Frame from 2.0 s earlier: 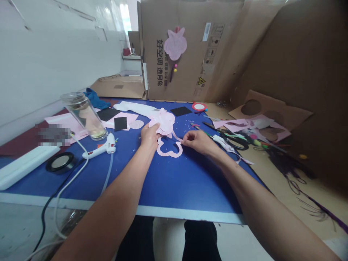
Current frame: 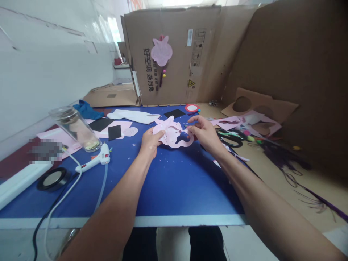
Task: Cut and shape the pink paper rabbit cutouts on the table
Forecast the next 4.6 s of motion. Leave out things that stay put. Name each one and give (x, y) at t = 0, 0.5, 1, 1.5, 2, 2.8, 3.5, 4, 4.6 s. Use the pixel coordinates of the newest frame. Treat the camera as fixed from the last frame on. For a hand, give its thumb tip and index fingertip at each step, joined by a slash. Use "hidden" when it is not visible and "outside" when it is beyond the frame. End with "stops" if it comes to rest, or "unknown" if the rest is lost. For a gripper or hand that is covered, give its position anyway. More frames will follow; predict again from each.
large pink rabbit cutout: (166, 133) (157, 129) (170, 135) (179, 144) (183, 147) (184, 150) (174, 137) stops
hollow pink rabbit outline: (179, 136) (176, 141) (180, 139) (185, 145) (187, 147) (187, 148) (176, 138) stops
small pale pink rabbit cutout: (170, 133) (159, 130) (172, 139) (181, 146) (186, 149) (185, 151) (175, 139) (176, 139) (173, 139)
left hand: (167, 131)/(165, 128) (155, 129)/(153, 126) (170, 135)/(167, 131) (181, 143)/(179, 138) (185, 147)/(183, 142) (183, 145)/(180, 141) (172, 135)/(169, 132) stops
right hand: (188, 129)/(189, 123) (184, 134)/(180, 130) (186, 130)/(185, 131) (187, 133)/(185, 135) (183, 134)/(184, 135) (182, 135)/(182, 134) (183, 133)/(186, 133) (182, 127)/(186, 132) (185, 131)/(183, 133)

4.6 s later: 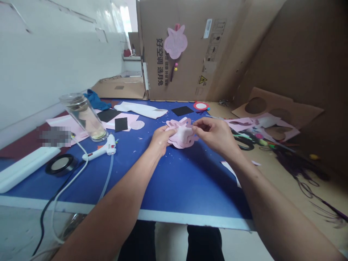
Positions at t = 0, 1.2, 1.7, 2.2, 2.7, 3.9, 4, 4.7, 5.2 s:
large pink rabbit cutout: (180, 134) (182, 135) (183, 136) (183, 137) (182, 137) (181, 136) (181, 135) (176, 128) (160, 119)
hollow pink rabbit outline: (183, 133) (184, 134) (185, 135) (185, 136) (184, 136) (182, 135) (182, 135) (177, 128) (160, 119)
small pale pink rabbit cutout: (182, 135) (183, 137) (184, 150) (184, 150) (184, 150) (184, 150) (184, 150) (179, 144) (187, 136)
left hand: (179, 130)/(176, 129) (180, 132)/(179, 129) (179, 132)/(179, 131) (179, 131)/(179, 130) (178, 132)/(179, 130) (178, 132)/(178, 129) (177, 132)/(178, 128) (170, 127)/(169, 123) (155, 121)/(151, 115)
right hand: (195, 128)/(192, 129) (193, 128)/(194, 130) (193, 129)/(194, 132) (191, 132)/(194, 133) (190, 132)/(194, 133) (191, 132)/(193, 133) (192, 131)/(194, 132) (180, 146)/(182, 138) (189, 134)/(190, 133)

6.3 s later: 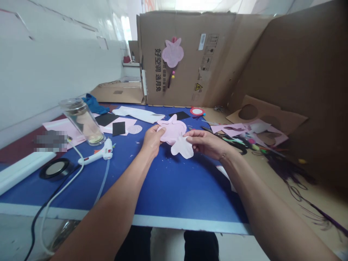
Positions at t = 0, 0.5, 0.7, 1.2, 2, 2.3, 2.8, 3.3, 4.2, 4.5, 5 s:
large pink rabbit cutout: (173, 130) (173, 132) (174, 134) (176, 136) (177, 139) (177, 139) (178, 141) (178, 142) (183, 144) stops
hollow pink rabbit outline: (173, 130) (173, 132) (174, 134) (176, 136) (177, 139) (177, 139) (178, 141) (178, 142) (183, 144) stops
small pale pink rabbit cutout: (182, 146) (183, 142) (184, 139) (181, 138) (180, 141) (180, 142) (180, 142) (180, 142) (184, 143) stops
left hand: (168, 128)/(167, 126) (170, 130)/(169, 129) (172, 130)/(171, 130) (176, 133)/(176, 132) (176, 134)/(175, 133) (175, 135)/(175, 133) (177, 136)/(178, 135) (177, 137)/(178, 135) (181, 137)/(181, 135) (181, 136)/(179, 134) (179, 136)/(178, 136)
right hand: (186, 140)/(185, 139) (188, 135)/(187, 134) (189, 133)/(189, 132) (187, 134)/(187, 133) (185, 136)/(187, 135) (184, 137)/(186, 136) (184, 137)/(187, 136) (185, 137)/(187, 137) (185, 136)/(186, 134) (185, 138)/(186, 135) (184, 137)/(186, 138)

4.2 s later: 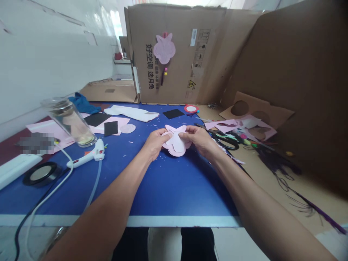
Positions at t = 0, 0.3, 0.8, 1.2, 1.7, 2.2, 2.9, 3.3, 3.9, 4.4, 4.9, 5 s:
left hand: (174, 135)/(174, 133) (174, 134)/(173, 132) (172, 134)/(171, 134) (173, 135)/(173, 134) (174, 136)/(174, 134) (172, 133)/(172, 132) (171, 135)/(171, 129) (174, 137)/(173, 132) (172, 136)/(171, 135) (174, 137)/(173, 136) (171, 127)/(170, 136) (171, 126)/(170, 135)

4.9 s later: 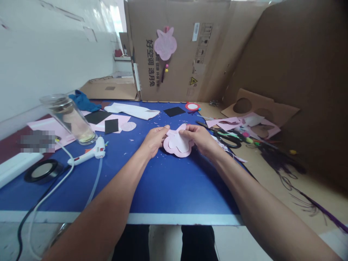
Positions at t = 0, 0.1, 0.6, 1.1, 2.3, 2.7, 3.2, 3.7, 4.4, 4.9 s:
large pink rabbit cutout: (178, 143) (178, 143) (179, 143) (177, 141) (173, 138) (172, 139) (169, 144) (171, 150) stops
hollow pink rabbit outline: (178, 143) (178, 143) (179, 143) (177, 141) (173, 138) (172, 139) (169, 144) (171, 150) stops
small pale pink rabbit cutout: (179, 141) (179, 141) (179, 140) (178, 139) (177, 138) (176, 138) (173, 137) (172, 132) (174, 127) (177, 123)
left hand: (172, 125)/(171, 133) (172, 124)/(171, 133) (174, 130)/(171, 132) (172, 134)/(170, 131) (171, 132)/(170, 129) (170, 131)/(169, 128) (167, 137)/(167, 132) (161, 125)/(165, 122) (169, 128)/(173, 128) (167, 133)/(174, 122)
right hand: (179, 132)/(181, 134) (179, 132)/(181, 134) (179, 131)/(182, 133) (179, 131)/(181, 131) (178, 136)/(180, 131) (179, 136)/(180, 133) (180, 132)/(182, 132) (180, 130)/(184, 130) (185, 118)/(182, 125) (184, 124)/(188, 116)

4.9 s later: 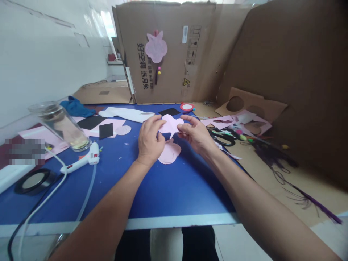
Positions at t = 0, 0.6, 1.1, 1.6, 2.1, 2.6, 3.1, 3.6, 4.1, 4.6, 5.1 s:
small pale pink rabbit cutout: (170, 125) (167, 132) (165, 132) (166, 133) (156, 126) (146, 123) (143, 121) (147, 124) (146, 123) (140, 122) (140, 124)
black-handled scissors: hidden hidden hidden hidden (194, 142) (194, 142) (184, 135) (154, 139) (147, 140) (159, 126) (161, 136)
left hand: (160, 135)/(167, 124) (169, 134)/(169, 133) (168, 135)/(168, 134) (171, 136)/(169, 136) (162, 130)/(160, 131) (152, 125)/(150, 125) (151, 124)/(149, 125) (152, 125)/(152, 121) (152, 124)/(151, 121) (147, 124)/(144, 124) (148, 124)/(146, 124)
right hand: (177, 126)/(181, 118) (172, 133)/(173, 122) (169, 138)/(170, 127) (169, 140)/(169, 129) (179, 124)/(180, 120) (203, 139)/(200, 135) (193, 144)/(188, 138) (168, 150)/(158, 142) (156, 153)/(157, 143) (167, 142)/(169, 135) (167, 150)/(167, 144)

